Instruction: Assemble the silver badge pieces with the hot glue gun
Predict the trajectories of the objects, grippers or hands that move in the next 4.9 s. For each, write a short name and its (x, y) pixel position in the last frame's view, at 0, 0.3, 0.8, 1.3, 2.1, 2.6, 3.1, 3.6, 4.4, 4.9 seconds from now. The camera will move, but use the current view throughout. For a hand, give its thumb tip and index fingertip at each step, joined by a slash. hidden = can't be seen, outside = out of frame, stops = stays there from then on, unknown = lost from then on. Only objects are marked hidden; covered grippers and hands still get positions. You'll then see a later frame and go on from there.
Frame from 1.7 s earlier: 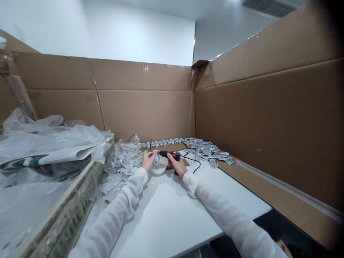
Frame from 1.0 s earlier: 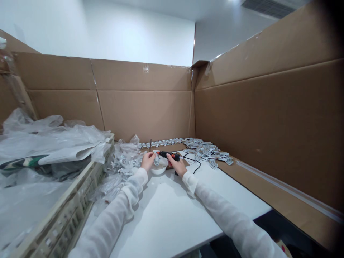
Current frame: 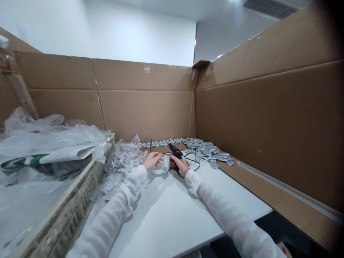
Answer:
black and orange hot glue gun: (176, 152) (176, 153) (214, 149) (191, 148) (177, 152) stops
silver shield badge: (166, 163) (167, 165) (201, 151) hidden hidden hidden hidden hidden hidden hidden
silver shield badge: hidden hidden hidden (146, 159) (154, 165) (156, 166) stops
right hand: (171, 156)/(171, 159) (171, 158)/(172, 162) (209, 144)/(210, 145) (184, 147)/(186, 149) (171, 154)/(172, 159) (174, 153)/(176, 158) stops

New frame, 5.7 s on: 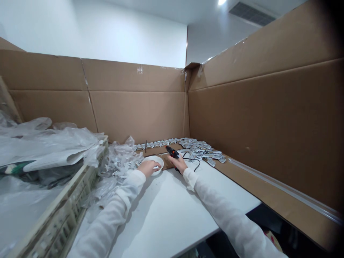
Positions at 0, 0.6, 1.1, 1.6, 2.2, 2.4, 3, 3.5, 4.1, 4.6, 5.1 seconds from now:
silver shield badge: (156, 168) (156, 168) (156, 168) (159, 168) (155, 162) (153, 161) (154, 165) (153, 167) (154, 165) (155, 166) (158, 159)
left hand: (158, 169)/(161, 168) (157, 172)/(161, 165) (159, 170)/(160, 171) (160, 171)/(160, 168) (156, 163)/(155, 163) (155, 161)/(154, 161) (158, 168)/(156, 166) (155, 171)/(155, 170) (155, 167)/(155, 168) (159, 166)/(157, 167) (164, 158)/(162, 159)
right hand: (168, 156)/(171, 159) (167, 155)/(170, 158) (167, 156)/(170, 159) (169, 158)/(172, 160) (169, 154)/(171, 158) (167, 155)/(170, 158) (168, 154)/(171, 158) (169, 153)/(170, 156) (171, 151)/(175, 155) (173, 148)/(173, 154) (166, 153)/(164, 156)

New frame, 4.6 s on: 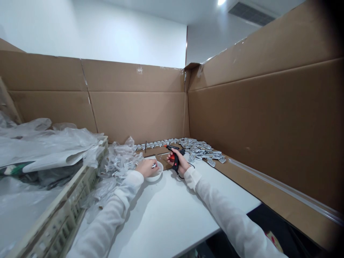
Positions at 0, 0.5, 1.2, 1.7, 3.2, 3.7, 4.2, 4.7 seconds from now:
black and orange hot glue gun: (176, 151) (169, 154) (171, 153) (177, 150) (173, 150) (171, 151) (178, 149) (180, 148)
silver shield badge: (154, 166) (157, 160) (157, 160) (153, 168) (161, 162) (158, 159) (151, 156) (163, 161)
left hand: (159, 166)/(157, 167) (163, 159)/(162, 160) (163, 161)/(160, 158) (156, 174)/(157, 171) (166, 161)/(166, 158) (165, 158)/(165, 156) (158, 152)/(159, 155) (173, 160)/(175, 160)
right hand: (172, 149)/(172, 154) (165, 153)/(163, 156) (167, 153)/(162, 156) (177, 146)/(178, 156) (174, 147)/(168, 153) (172, 148)/(166, 155) (179, 144)/(180, 156) (182, 143)/(177, 153)

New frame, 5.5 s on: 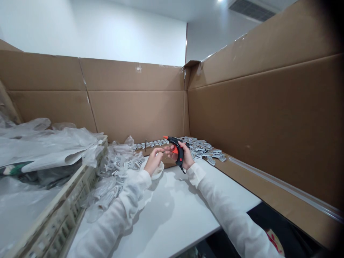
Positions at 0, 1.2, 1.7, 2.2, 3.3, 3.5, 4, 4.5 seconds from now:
black and orange hot glue gun: (178, 146) (167, 153) (172, 149) (174, 147) (169, 151) stops
silver shield badge: (157, 154) (156, 164) (160, 160) (159, 158) (160, 160) (161, 159) (160, 161) (152, 154)
left hand: (164, 154)/(164, 151) (158, 151)/(161, 157) (168, 164)/(162, 157) (162, 155)/(162, 155) (162, 156)/(162, 156) (162, 155)/(163, 156) (162, 155)/(163, 155) (154, 152)/(153, 153)
right hand: (178, 142)/(173, 148) (163, 157)/(162, 158) (167, 151)/(169, 155) (168, 150)/(169, 155) (163, 154)/(165, 156) (164, 154)/(165, 156) (163, 155)/(164, 155) (165, 155)/(167, 158)

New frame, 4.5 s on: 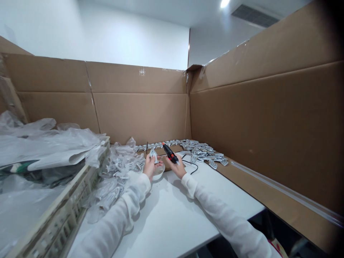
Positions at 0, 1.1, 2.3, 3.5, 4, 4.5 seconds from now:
right hand: (166, 157)/(169, 160) (164, 161)/(162, 159) (164, 165)/(165, 167) unknown

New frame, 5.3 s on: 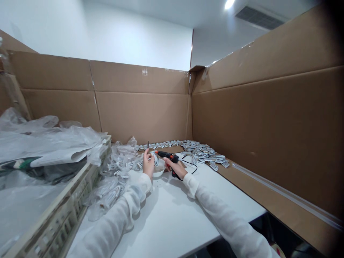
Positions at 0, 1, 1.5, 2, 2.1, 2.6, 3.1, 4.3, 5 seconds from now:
black and orange hot glue gun: (169, 156) (170, 156) (170, 156) (171, 155) (169, 156) (185, 150) (187, 153) (177, 152) (175, 152)
silver shield badge: (155, 158) (156, 159) (156, 159) (158, 159) (158, 159) (174, 153) (179, 156) hidden hidden
small clear plastic bag: hidden hidden hidden hidden hidden hidden (141, 159) (165, 156) (168, 167)
left hand: (154, 155)/(149, 149) (155, 155)/(151, 150) (154, 156)/(151, 150) (155, 157)/(152, 153) (157, 157)/(153, 155) (140, 156)/(141, 153) (141, 164)/(141, 162) (163, 149)/(161, 149) (166, 164)/(168, 159)
right hand: (165, 158)/(166, 166) (167, 155)/(168, 165) (167, 155)/(168, 165) (165, 159)/(166, 160) (163, 160)/(164, 160) (178, 152)/(181, 153) (182, 156)/(184, 155) (170, 153)/(169, 156) (170, 156)/(172, 155)

